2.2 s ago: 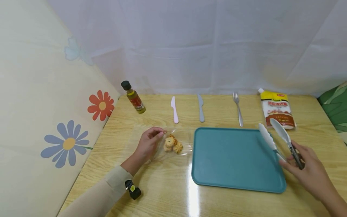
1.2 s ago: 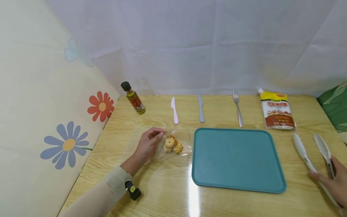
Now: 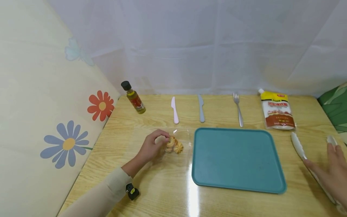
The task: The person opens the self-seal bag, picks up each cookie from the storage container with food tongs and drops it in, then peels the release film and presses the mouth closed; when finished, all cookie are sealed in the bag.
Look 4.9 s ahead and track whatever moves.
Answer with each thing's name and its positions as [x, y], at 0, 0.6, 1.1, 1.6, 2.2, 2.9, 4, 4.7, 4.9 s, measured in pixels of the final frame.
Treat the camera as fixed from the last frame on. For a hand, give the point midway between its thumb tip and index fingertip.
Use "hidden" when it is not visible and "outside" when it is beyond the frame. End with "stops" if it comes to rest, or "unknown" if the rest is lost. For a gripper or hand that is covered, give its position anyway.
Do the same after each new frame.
left hand: [159, 137] [165, 134] [175, 126] [178, 129] [176, 128] [174, 127] stops
right hand: [305, 149] [222, 132] [184, 128] [179, 127] [177, 128] [175, 127] [177, 127] [179, 128] [179, 130]

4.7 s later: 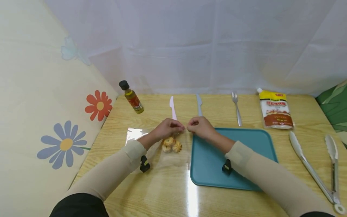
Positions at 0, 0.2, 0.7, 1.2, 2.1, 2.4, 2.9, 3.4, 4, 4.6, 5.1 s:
thin clear release film strip: hidden hidden hidden [191, 144] [196, 148] [197, 150] [197, 153] [211, 150] [257, 147] hidden hidden
right hand: [177, 128] [177, 130] [178, 130] [180, 132] [190, 143] [193, 146] [199, 150] [213, 140] [256, 141] [307, 147] unknown

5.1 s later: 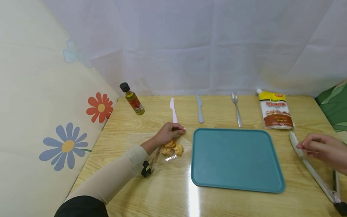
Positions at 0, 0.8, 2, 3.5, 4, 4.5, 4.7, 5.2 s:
clear self-seal bag of cookies: [165, 151] [165, 151] [165, 151] [167, 150] [166, 148] [163, 139] [161, 136] [160, 134]
left hand: [174, 131] [174, 131] [173, 130] [170, 124] [151, 112] [130, 106] [127, 106] [117, 106]

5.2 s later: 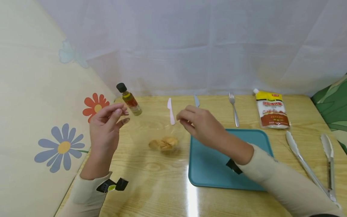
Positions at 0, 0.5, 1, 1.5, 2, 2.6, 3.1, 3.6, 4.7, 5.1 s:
clear self-seal bag of cookies: [157, 134] [160, 134] [162, 134] [163, 133] [163, 133] [163, 132] [164, 133] [164, 133] [168, 138] [169, 139]
left hand: [113, 106] [113, 114] [118, 118] [119, 119] [120, 119] [120, 121] [123, 119] [123, 118] [153, 123] [157, 127]
right hand: [167, 121] [169, 112] [171, 114] [173, 114] [177, 114] [176, 115] [174, 117] [175, 115] [160, 127] [157, 128]

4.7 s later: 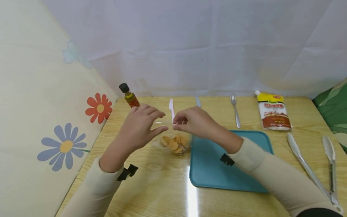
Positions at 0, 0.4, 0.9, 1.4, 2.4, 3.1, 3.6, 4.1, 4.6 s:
clear self-seal bag of cookies: [170, 138] [171, 139] [170, 139] [167, 138] [158, 158] [161, 147] [164, 149] [165, 153] [166, 153]
left hand: [155, 123] [159, 127] [152, 130] [139, 128] [118, 142] [128, 120] [155, 139] [160, 142] [160, 144]
right hand: [162, 127] [159, 128] [166, 128] [177, 127] [174, 146] [172, 123] [158, 141] [157, 146] [158, 149]

